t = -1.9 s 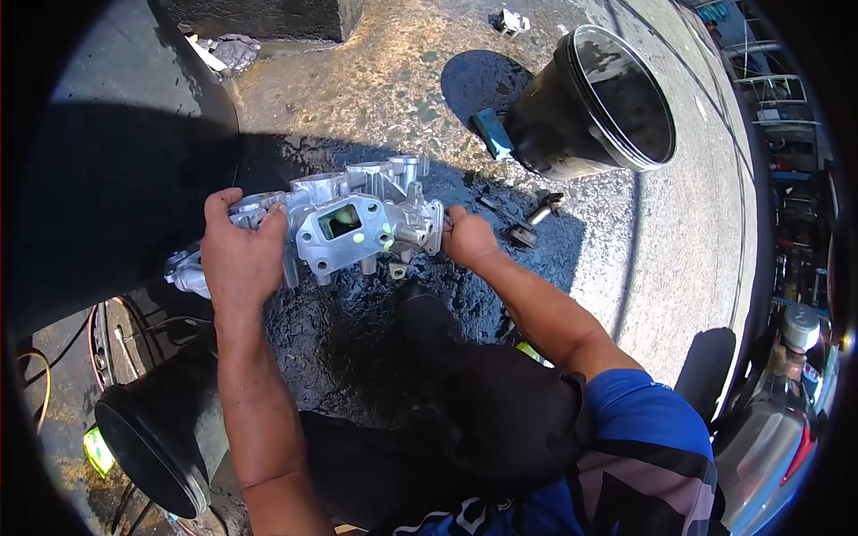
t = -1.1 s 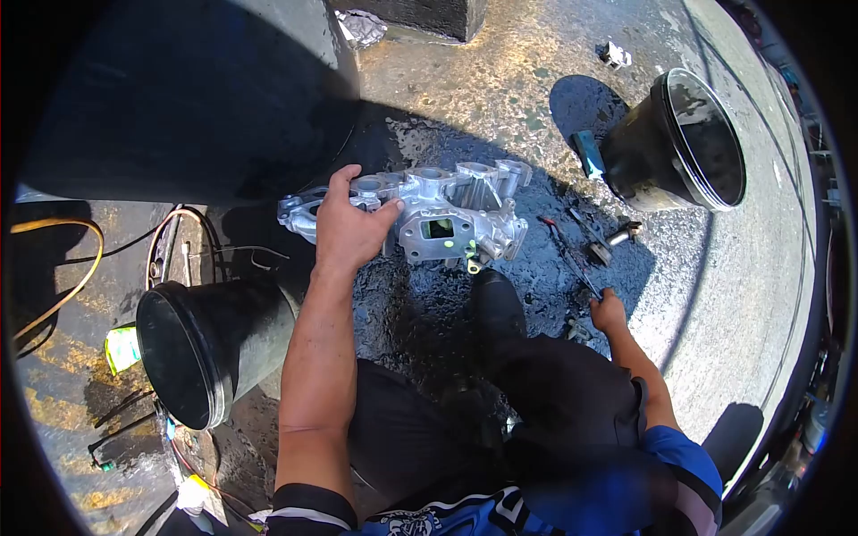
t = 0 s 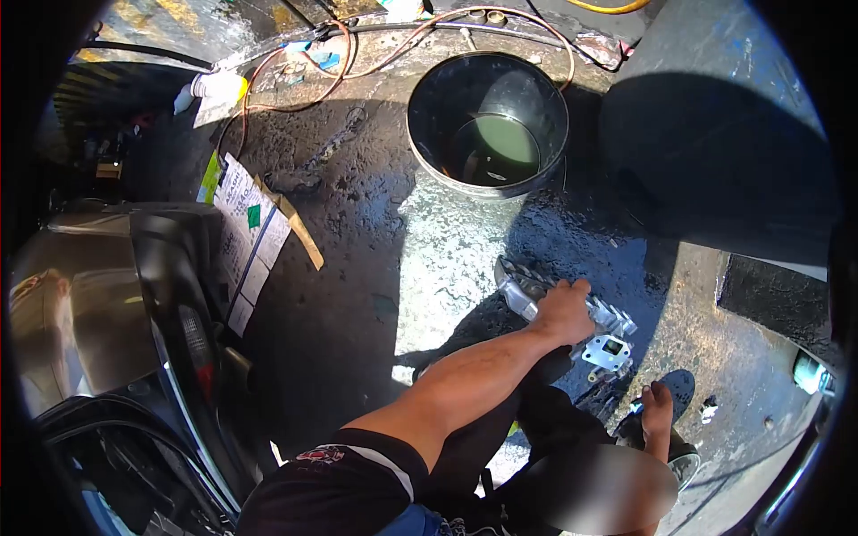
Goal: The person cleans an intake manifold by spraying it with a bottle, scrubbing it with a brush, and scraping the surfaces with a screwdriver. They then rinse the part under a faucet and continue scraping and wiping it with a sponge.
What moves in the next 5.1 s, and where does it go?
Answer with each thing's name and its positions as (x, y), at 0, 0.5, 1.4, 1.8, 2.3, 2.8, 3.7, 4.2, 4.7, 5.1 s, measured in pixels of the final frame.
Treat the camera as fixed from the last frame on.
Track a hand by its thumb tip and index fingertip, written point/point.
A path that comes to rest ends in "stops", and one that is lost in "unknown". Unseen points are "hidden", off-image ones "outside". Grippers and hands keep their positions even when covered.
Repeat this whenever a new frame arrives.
silver aluminum intake manifold: (574, 315) (362, 258) (244, 94) (244, 58) (248, 44) (250, 42) (243, 56) stops
left hand: (587, 322)/(580, 288) (373, 254)/(351, 232) (237, 97)/(229, 108) (243, 54)/(237, 64) (250, 36)/(245, 44) (256, 28)/(249, 39) (248, 44)/(244, 54) (245, 45)/(241, 55) (246, 42)/(241, 52) (246, 49)/(240, 57)
right hand: (647, 389)/(651, 384) (552, 328)/(562, 317) (223, 5)/outside outside outside outside (258, 4)/(253, 8) (258, 9)/(257, 16) (262, 3)/(261, 15) (259, 13)/(261, 15)

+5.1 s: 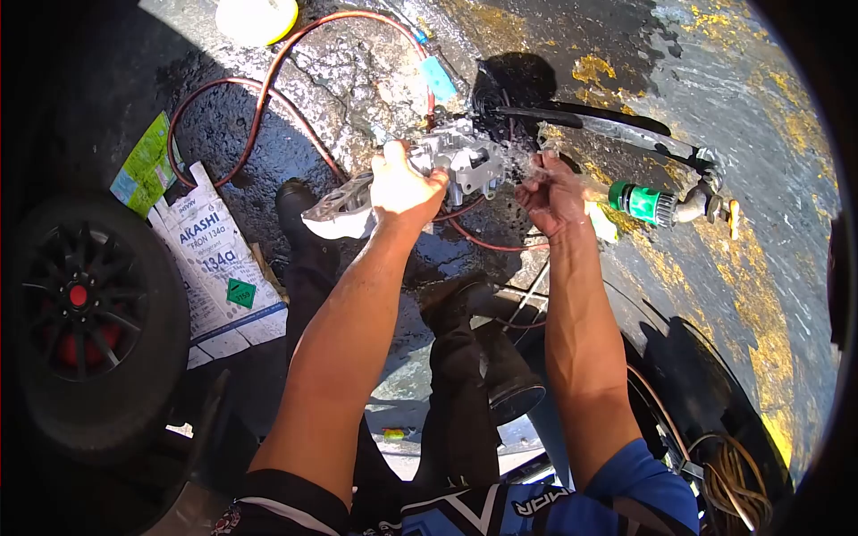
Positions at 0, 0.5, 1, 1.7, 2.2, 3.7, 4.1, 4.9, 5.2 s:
silver aluminum intake manifold: (406, 181) (424, 181) (443, 182) (409, 220) (423, 372) (458, 471) (460, 474) (494, 460) (494, 453)
yellow faucet handle: (733, 218) (733, 218) (732, 202) (731, 230) (741, 240) hidden hidden hidden hidden
left hand: (437, 170)/(401, 147) (435, 180)/(400, 154) (482, 178)/(450, 146) (441, 225)/(411, 194) (465, 366)/(451, 363) (460, 477)/(453, 478) (462, 480)/(460, 478) (499, 462)/(507, 458) (497, 455)/(504, 452)
right hand: (541, 151)/(534, 149) (571, 179)/(562, 176) (732, 240)/(737, 197) (752, 200)/(731, 209) (600, 333)/(598, 332) (490, 481)/(488, 480) (455, 496)/(452, 495) (420, 472)/(414, 470) (412, 450)/(407, 447)

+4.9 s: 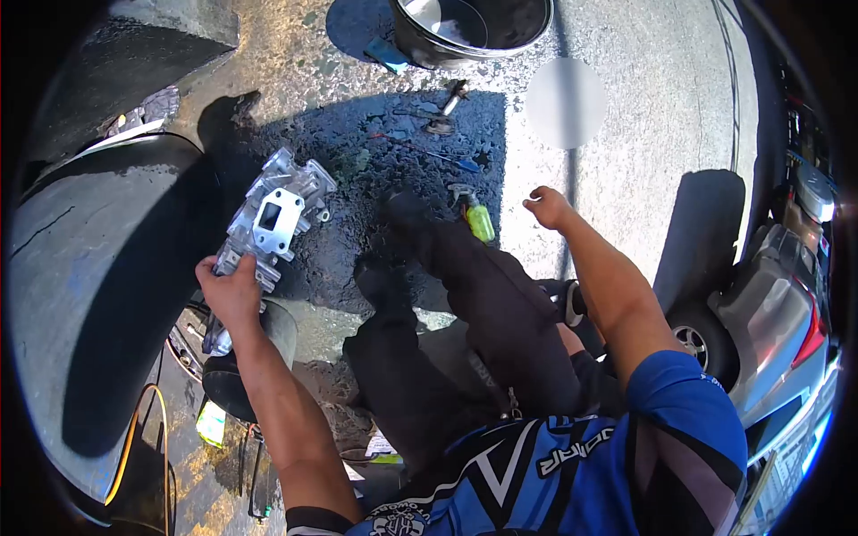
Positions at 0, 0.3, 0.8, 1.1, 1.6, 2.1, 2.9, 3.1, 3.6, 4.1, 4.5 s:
silver aluminum intake manifold: (261, 245) (275, 143) (297, 115) (290, 116) (279, 134) (284, 140) (315, 135) (321, 137) (319, 130) (312, 129) (313, 124)
yellow-green spray bottle: (477, 218) (478, 220) (479, 225) (474, 210) (448, 159) (413, 176) (428, 178) (445, 186) (490, 220) (470, 207) (470, 207)
left hand: (245, 255)/(220, 258) (265, 142)/(242, 131) (294, 109)/(286, 92) (280, 104)/(277, 82) (306, 129)/(294, 103) (324, 145)/(316, 125) (351, 142)/(353, 122) (352, 141)/(355, 116) (345, 135)/(347, 106) (342, 142)/(345, 117) (347, 134)/(344, 105)
right hand: (524, 202)/(533, 197) (479, 215)/(492, 200) (467, 207)/(475, 199) (475, 198)/(481, 193) (456, 149)/(460, 140) (405, 169)/(380, 148) (398, 170)/(390, 155) (417, 172)/(409, 153) (479, 227)/(479, 209) (457, 218)/(469, 201) (468, 178)/(471, 162)

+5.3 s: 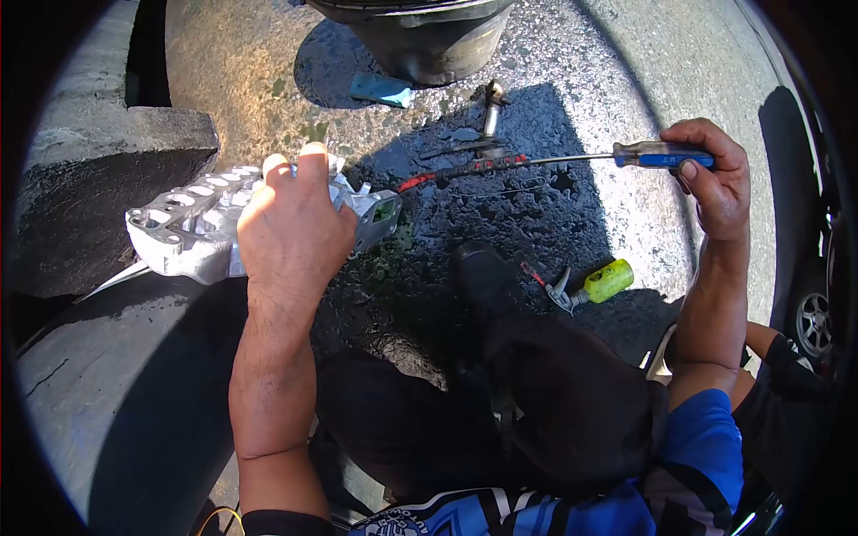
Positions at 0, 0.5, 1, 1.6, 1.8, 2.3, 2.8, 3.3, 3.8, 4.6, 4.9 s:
silver aluminum intake manifold: (259, 217) (261, 220) (265, 219) (284, 210) (271, 215) (262, 225) (257, 219) (236, 235) (245, 230) (245, 228) (249, 224)
long blue-handled screwdriver: (556, 159) (526, 169) (493, 184) (537, 194) (536, 187) (500, 179) (395, 208) (593, 161) (549, 158) stops
thin black brush: (456, 149) (456, 149) (456, 149) (456, 149) (456, 149) (456, 149) (456, 149) (456, 149) (453, 148) (451, 151) (401, 202)
left hand: (333, 205)/(310, 164) (338, 206)/(318, 168) (352, 208)/(338, 184) (370, 212)/(359, 186) (361, 207)/(341, 179) (347, 212)/(328, 185) (342, 201)/(338, 183) (317, 221)/(295, 194) (324, 222)/(298, 193) (319, 215)/(294, 188) (330, 213)/(306, 186)
right hand: (682, 168)/(665, 136) (635, 142)/(612, 121) (618, 116)/(598, 156) (622, 136)/(600, 163) (627, 119)/(604, 154) (620, 117)/(586, 141) (538, 102)/(522, 137) (604, 96)/(608, 119) (483, 142)/(489, 139) (494, 152)/(480, 142) (463, 205)/(452, 200)

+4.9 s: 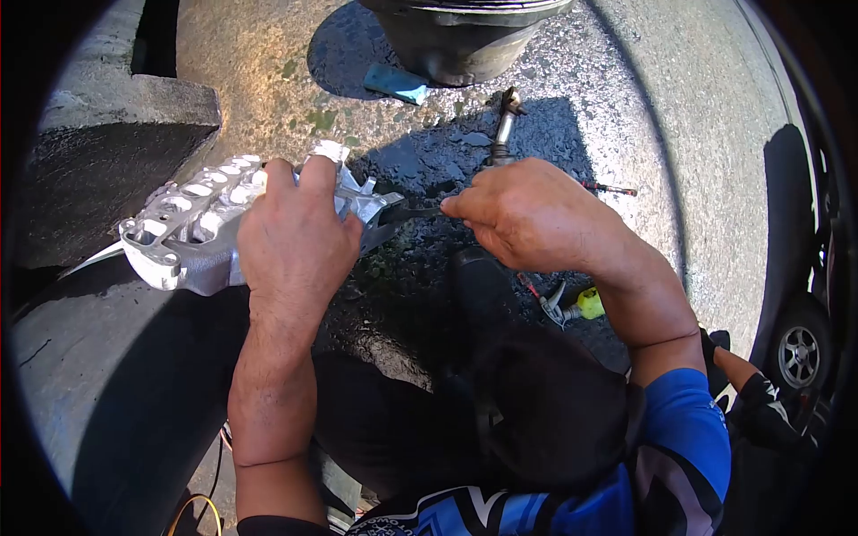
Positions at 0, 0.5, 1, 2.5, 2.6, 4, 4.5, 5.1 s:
silver aluminum intake manifold: (252, 218) (267, 211) (272, 207) (238, 200) (236, 204) (229, 207) (234, 213) (236, 231)
thin black brush: (418, 212) (414, 214) (418, 224) (383, 229) (380, 219) (369, 227) (388, 223) (534, 164)
left hand: (340, 214)/(317, 183) (353, 212)/(344, 184) (369, 218)/(367, 205) (326, 207)/(326, 180) (330, 206)/(329, 182) (314, 211)/(314, 191) (328, 216)/(319, 191) (318, 234)/(296, 203)
right hand: (482, 223)/(470, 215) (460, 234)/(456, 228) (460, 244)/(446, 232) (426, 246)/(414, 235) (428, 246)/(417, 236) (414, 255)/(404, 241) (411, 238)/(423, 232) (573, 184)/(580, 192)

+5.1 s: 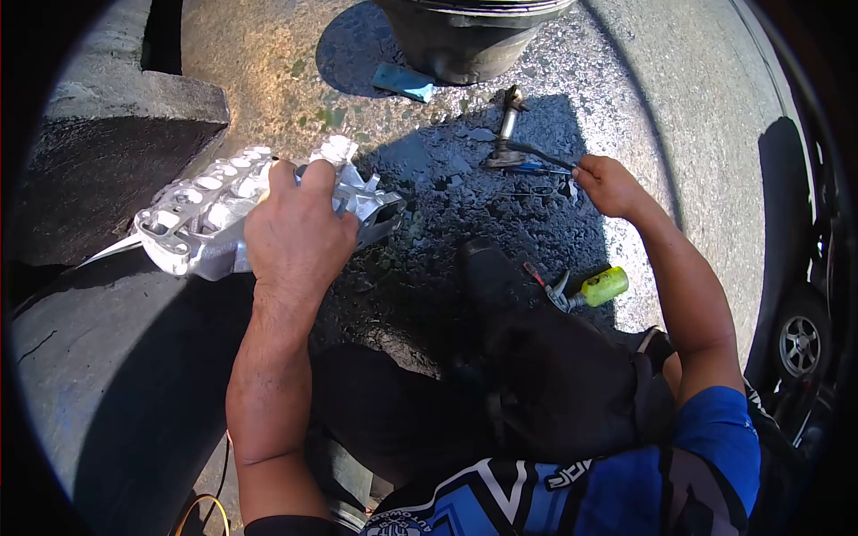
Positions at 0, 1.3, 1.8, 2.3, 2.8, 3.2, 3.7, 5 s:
silver aluminum intake manifold: (261, 210) (310, 211) (315, 198) (325, 189) (324, 193) (333, 196) (311, 203) (311, 183)
yellow-green spray bottle: (598, 288) (539, 224) (531, 234) (530, 239) (598, 234) (614, 280) (600, 287) (600, 287)
thin black brush: (539, 154) (602, 150) stops
red toothbrush: (536, 276) (536, 276) (536, 276) (536, 276) (536, 276) (536, 276) (541, 278) (426, 211)
left hand: (341, 215)/(321, 185) (386, 211)/(371, 183) (386, 196)/(376, 172) (395, 192)/(387, 166) (389, 198)/(376, 166) (386, 203)/(374, 166) (374, 198)/(354, 172) (389, 194)/(376, 166)
right hand: (575, 173)/(582, 181) (487, 232)/(472, 219) (470, 230)/(466, 221) (470, 235)/(464, 224) (551, 242)/(541, 220) (577, 269)/(577, 252) (563, 304)/(563, 297) (476, 235)/(471, 223)

